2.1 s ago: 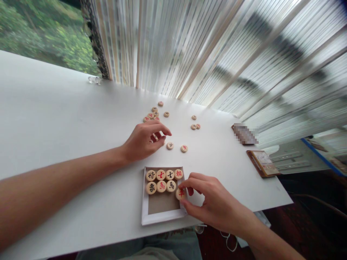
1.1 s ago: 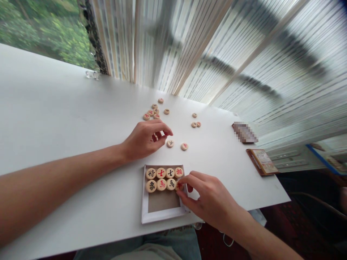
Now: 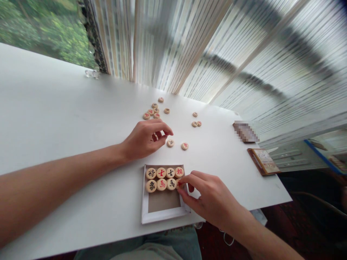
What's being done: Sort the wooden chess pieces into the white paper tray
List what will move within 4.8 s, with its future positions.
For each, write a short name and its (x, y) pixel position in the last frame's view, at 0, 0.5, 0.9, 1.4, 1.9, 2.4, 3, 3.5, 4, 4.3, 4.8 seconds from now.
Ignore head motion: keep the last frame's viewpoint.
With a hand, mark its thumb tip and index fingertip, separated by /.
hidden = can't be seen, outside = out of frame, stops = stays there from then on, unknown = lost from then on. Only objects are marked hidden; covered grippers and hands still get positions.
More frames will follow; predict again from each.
round wooden chess piece with red chariot character: (184, 146) (184, 146) (184, 146) (184, 145) (168, 124) (170, 126) (170, 124) stops
left hand: (166, 137)/(171, 138) (166, 137)/(171, 138) (166, 136)/(171, 137) (168, 137)/(171, 137) (172, 126)/(168, 129) (170, 128)/(170, 131) (173, 128)/(171, 130) (171, 131)/(172, 130) (169, 129)/(172, 126) (170, 129)/(170, 121) (173, 132)/(171, 124)
right hand: (183, 187)/(179, 187) (193, 174)/(193, 177) (187, 137)/(185, 134) (183, 147)/(184, 145) (161, 131)/(167, 126) (169, 126)/(168, 128) (169, 126)/(169, 129) (166, 131)/(171, 133) (171, 125)/(169, 129) (169, 126)/(167, 129) (168, 131)/(168, 131)

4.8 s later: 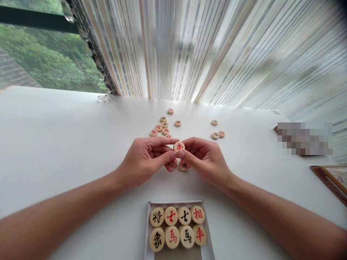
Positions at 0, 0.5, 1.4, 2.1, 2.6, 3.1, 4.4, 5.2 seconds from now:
round wooden chess piece with red chariot character: (179, 148) (179, 150) (179, 146) (180, 153) (183, 154) (180, 150) stops
left hand: (184, 156)/(182, 143) (181, 150)/(184, 146) (180, 154)/(183, 140) (182, 161)/(185, 148) (180, 161)/(188, 150) (184, 158)/(186, 145) (180, 157)/(186, 147) (183, 157)/(182, 146)
right hand: (174, 158)/(178, 153) (173, 158)/(174, 152) (175, 156)/(171, 143) (178, 149)/(175, 158) (173, 161)/(178, 159) (178, 156)/(172, 152) (179, 158)/(173, 162) (180, 148)/(176, 141)

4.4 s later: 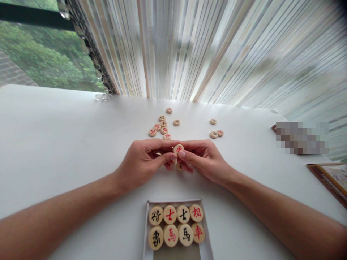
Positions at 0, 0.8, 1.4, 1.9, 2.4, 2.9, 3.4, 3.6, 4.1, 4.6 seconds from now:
round wooden chess piece with red chariot character: (178, 150) (178, 149) (176, 146) (177, 145) (177, 149) (180, 154) (179, 152) (180, 155) stops
left hand: (178, 157)/(185, 146) (181, 157)/(180, 145) (181, 154)/(175, 143) (181, 151)/(178, 142) (180, 158)/(180, 141) (179, 160)/(184, 152) (180, 160)/(180, 147) (180, 160)/(182, 149) (179, 162)/(182, 155) (181, 163)/(182, 153)
right hand: (177, 157)/(171, 161) (179, 147)/(175, 141) (174, 160)/(175, 142) (175, 152)/(173, 143) (179, 145)/(178, 160) (171, 159)/(178, 162) (175, 159)/(178, 160) (170, 165)/(178, 161) (174, 156)/(181, 165) (176, 155)/(182, 166)

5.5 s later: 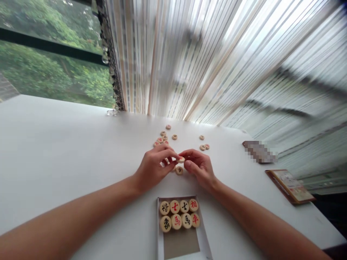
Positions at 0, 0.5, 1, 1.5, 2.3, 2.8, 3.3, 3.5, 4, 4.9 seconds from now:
round wooden chess piece with red chariot character: (181, 160) (186, 170) (209, 203) (201, 220) stops
left hand: (177, 161)/(181, 161) (182, 170)/(185, 172) (178, 169)/(185, 170) (178, 169)/(185, 169) (179, 169)/(185, 170) (175, 160)/(180, 160) (161, 141)/(161, 147) (159, 140)/(160, 146) (157, 137)/(157, 145) (161, 140)/(160, 146)
right hand: (183, 161)/(179, 157) (182, 178)/(183, 170) (206, 210)/(208, 202) (201, 230)/(200, 219) (199, 226)/(198, 219) (200, 152)/(201, 155) (190, 139)/(187, 145) (189, 139)/(185, 146) (181, 149)/(182, 156) (177, 157)/(176, 158)

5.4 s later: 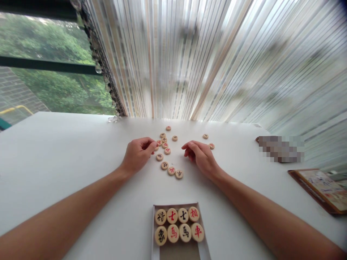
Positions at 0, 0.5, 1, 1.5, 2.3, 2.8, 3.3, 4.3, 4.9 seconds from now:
round wooden chess piece with black chariot character: (159, 157) (159, 157) (161, 157) (164, 151) (174, 159) (174, 157) (175, 158) (174, 157) (178, 161)
left hand: (158, 143)/(157, 150) (160, 146)/(159, 148) (164, 159)/(162, 154) (167, 157)/(166, 147) (177, 164)/(174, 154) (177, 163)/(174, 156) (177, 161)/(174, 156) (177, 162)/(176, 152) (178, 166)/(181, 157)
right hand: (188, 142)/(182, 151) (189, 141)/(183, 150) (189, 141)/(184, 151) (188, 141)/(183, 152) (183, 149)/(179, 157) (176, 159)/(178, 167) (174, 159)/(176, 160) (173, 161)/(173, 156) (171, 167)/(177, 162)

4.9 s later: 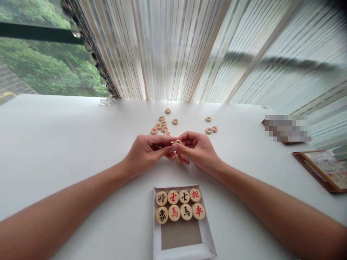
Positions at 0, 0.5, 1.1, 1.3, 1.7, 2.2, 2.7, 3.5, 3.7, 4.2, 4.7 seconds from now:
left hand: (178, 150)/(181, 140) (177, 149)/(178, 136) (177, 152)/(181, 141) (177, 152)/(179, 140) (179, 151)/(179, 140) (178, 148)/(177, 137) (177, 146)/(171, 137) (176, 144)/(174, 135) (176, 145)/(174, 136) (176, 147)/(176, 135) (175, 152)/(180, 143)
right hand: (170, 150)/(176, 146) (175, 142)/(173, 145) (172, 148)/(176, 150) (172, 145)/(175, 150) (173, 144)/(173, 149) (174, 148)/(171, 145) (172, 148)/(176, 136) (172, 148)/(173, 136) (172, 148)/(172, 136) (173, 143)/(174, 148) (170, 149)/(174, 152)

